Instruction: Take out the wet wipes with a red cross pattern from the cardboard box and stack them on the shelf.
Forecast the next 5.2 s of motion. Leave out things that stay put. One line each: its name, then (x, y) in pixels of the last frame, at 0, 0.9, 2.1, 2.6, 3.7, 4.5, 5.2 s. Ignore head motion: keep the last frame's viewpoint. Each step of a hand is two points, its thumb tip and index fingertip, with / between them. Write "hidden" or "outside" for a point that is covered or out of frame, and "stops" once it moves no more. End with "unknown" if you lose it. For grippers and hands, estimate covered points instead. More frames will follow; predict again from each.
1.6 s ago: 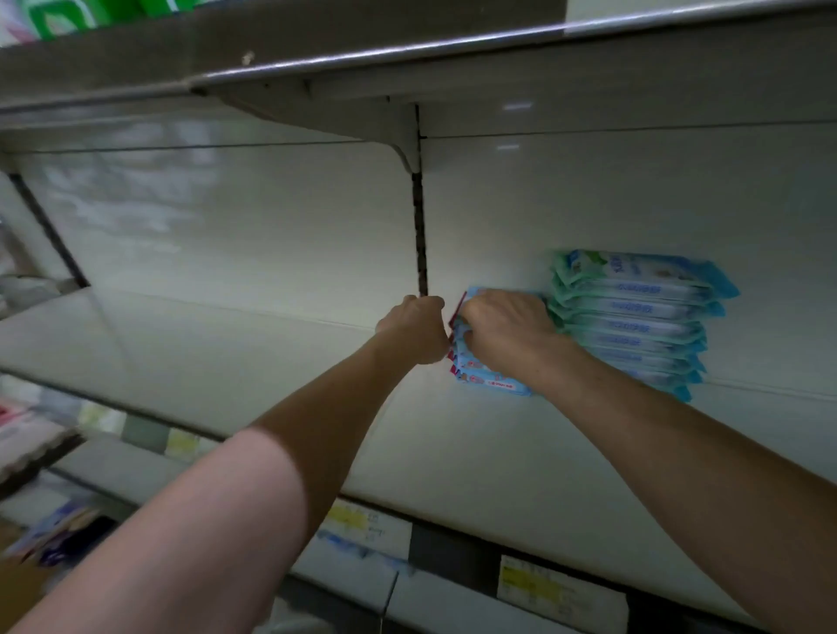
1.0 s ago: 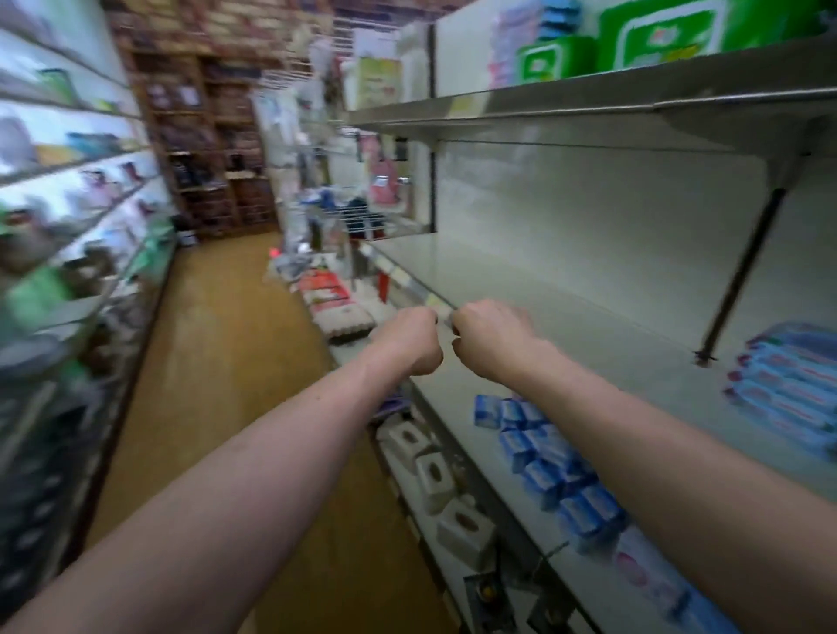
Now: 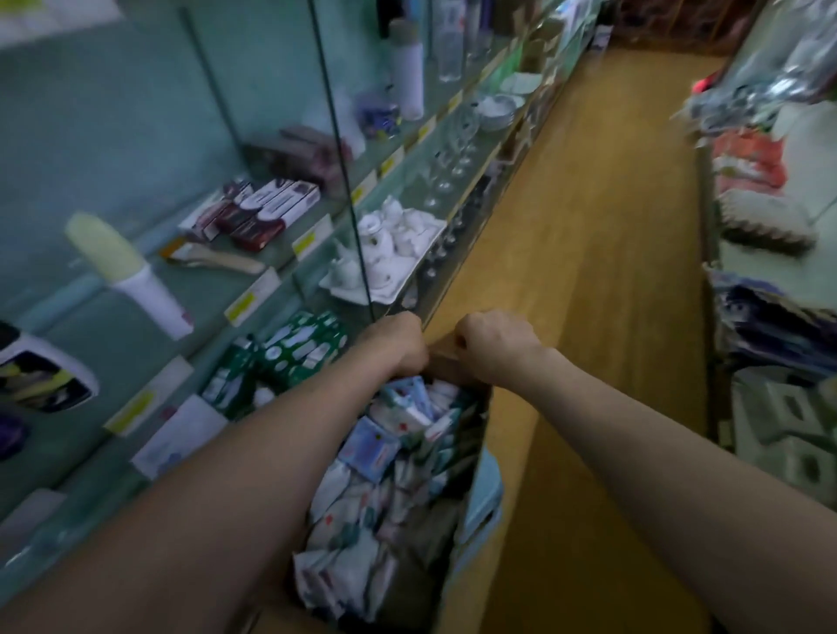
blue wet wipes pack with red edges: (369, 447) (370, 450) (355, 460) (388, 377) outside hidden hidden
blue wet wipes pack with red edges: (412, 393) (412, 393) (402, 390) (445, 354) outside hidden hidden
left hand: (428, 356)/(419, 345) (375, 430)/(371, 419) (359, 440)/(349, 437) (384, 360)/(374, 367) outside unknown
right hand: (457, 341)/(464, 340) (399, 417)/(392, 388) (401, 411)/(402, 394) (455, 333)/(464, 326) unknown

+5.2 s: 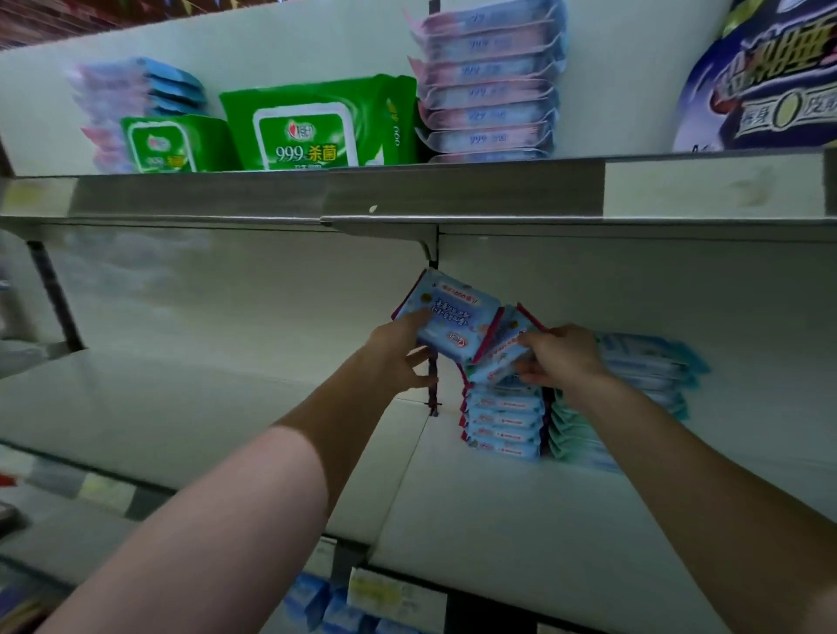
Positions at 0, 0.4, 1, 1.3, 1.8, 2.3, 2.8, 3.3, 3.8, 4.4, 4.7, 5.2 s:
blue wet wipes pack with red edges: (449, 315) (477, 317) (494, 334) (486, 331) (478, 352) (506, 339) (512, 344) (510, 345) (511, 343) (502, 350) stops
blue wet wipes pack with red edges: (505, 346) (505, 362) (512, 373) (510, 375) stops
left hand: (439, 316)/(434, 326) (464, 312)/(466, 323) (482, 324)/(481, 331) (472, 320)/(472, 325) (479, 338)/(489, 356) (487, 347)/(483, 343) (497, 347)/(492, 338) (514, 336)/(486, 328) (520, 351)/(492, 334) (470, 359)/(476, 332) (386, 371)/(391, 350) outside/(104, 597)
right hand: (520, 337)/(522, 346) (525, 351)/(528, 361) (540, 370)/(549, 389) (524, 373)/(532, 376) (514, 319)/(509, 336) (531, 337)/(542, 331) (527, 352)/(533, 352) (533, 364)/(526, 331) (536, 357)/(539, 356) (501, 351)/(511, 359) (421, 361)/(426, 355) (172, 573)/(178, 575)

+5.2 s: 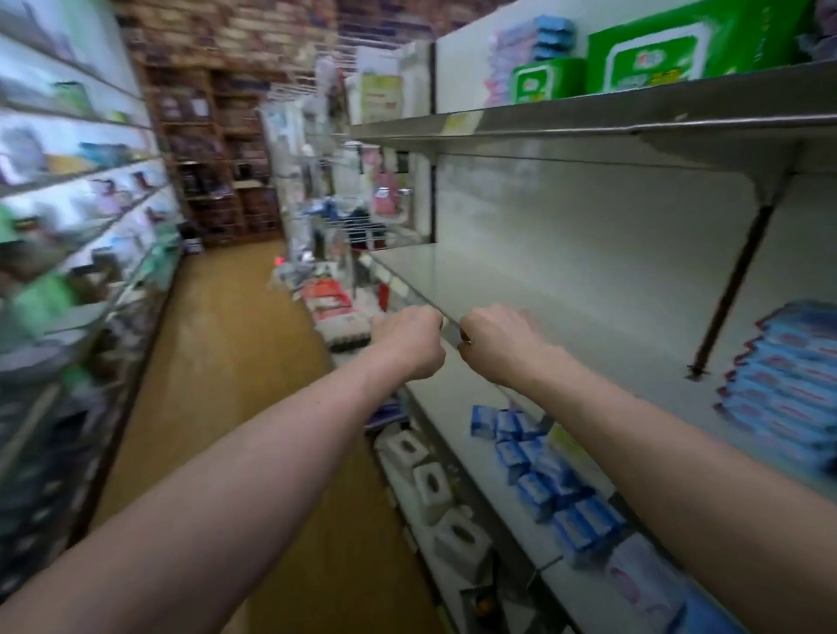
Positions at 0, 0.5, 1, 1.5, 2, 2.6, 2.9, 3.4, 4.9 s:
blue wet wipes pack with red edges: hidden hidden outside outside outside outside outside outside (562, 351)
left hand: (432, 342)/(437, 333) (71, 518)/(82, 489) outside outside outside outside outside outside (552, 328)/(540, 354)
right hand: (469, 331)/(470, 337) (108, 487)/(113, 499) outside outside outside outside outside outside (579, 320)/(595, 331)

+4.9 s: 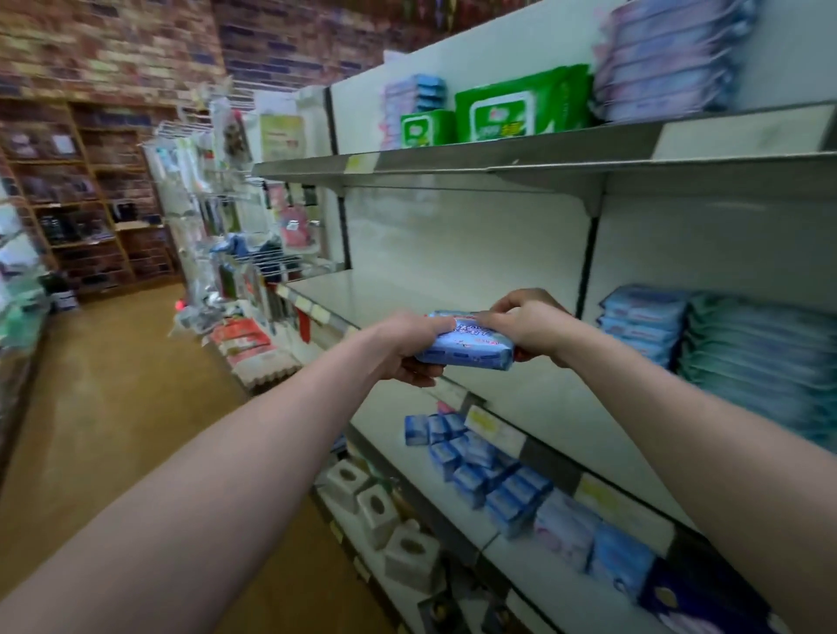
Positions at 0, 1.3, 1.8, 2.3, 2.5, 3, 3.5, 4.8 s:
blue wet wipes pack with red edges: (464, 341) (598, 258) (639, 265) (653, 275) (656, 275) (657, 276) (651, 274) (648, 279)
left hand: (454, 323)/(448, 345) (594, 263)/(586, 274) (638, 264)/(628, 258) (643, 290)/(641, 290) (648, 284)/(650, 284) (650, 288)/(651, 289) (640, 304)/(650, 292) (556, 293)/(566, 267)
right hand: (473, 315)/(487, 322) (628, 258)/(625, 266) (677, 275)/(683, 294) (663, 284)/(683, 284) (664, 312)/(679, 288) (678, 309)/(681, 290) (671, 301)/(674, 285) (590, 285)/(591, 281)

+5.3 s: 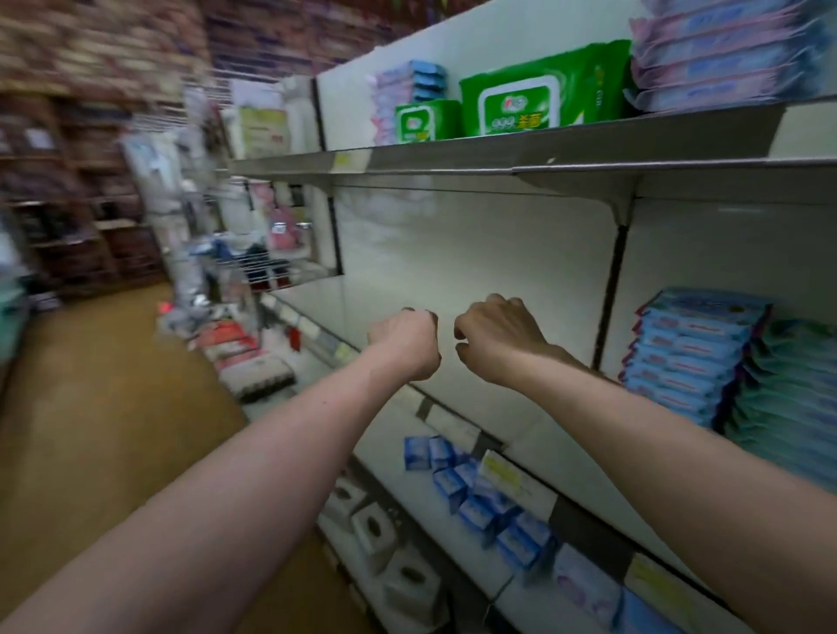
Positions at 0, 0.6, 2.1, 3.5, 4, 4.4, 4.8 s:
left hand: (427, 345)/(430, 320) outside unknown
right hand: (461, 332)/(460, 329) outside unknown

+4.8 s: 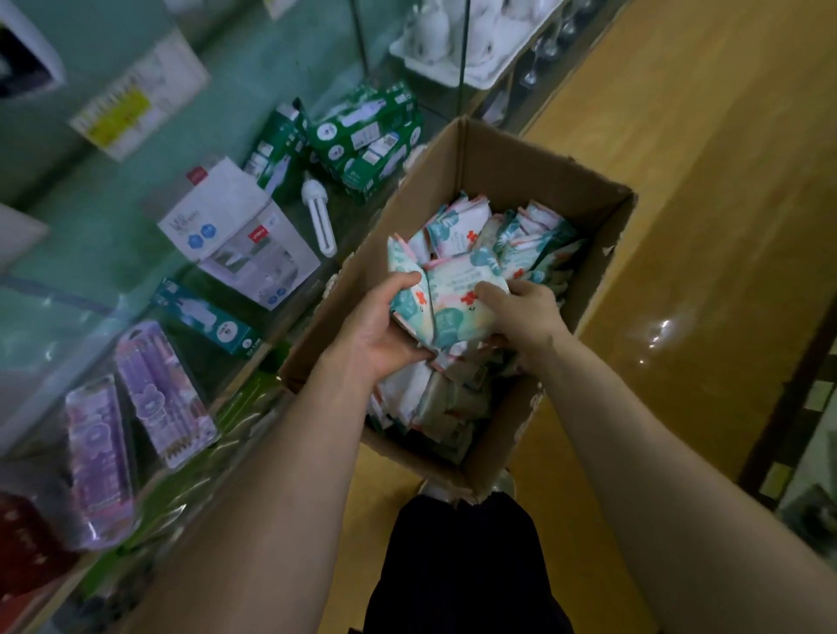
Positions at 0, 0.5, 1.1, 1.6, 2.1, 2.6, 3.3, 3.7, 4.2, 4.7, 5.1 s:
white and teal red-cross wipes pack: (409, 293) (551, 197) hidden hidden hidden hidden hidden hidden hidden hidden hidden
white and teal red-cross wipes pack: (467, 297) (695, 211) hidden hidden hidden hidden hidden hidden hidden hidden hidden
left hand: (426, 283)/(441, 283) (578, 163)/(624, 180) unknown
right hand: (479, 283)/(476, 291) (746, 217)/(720, 232) unknown

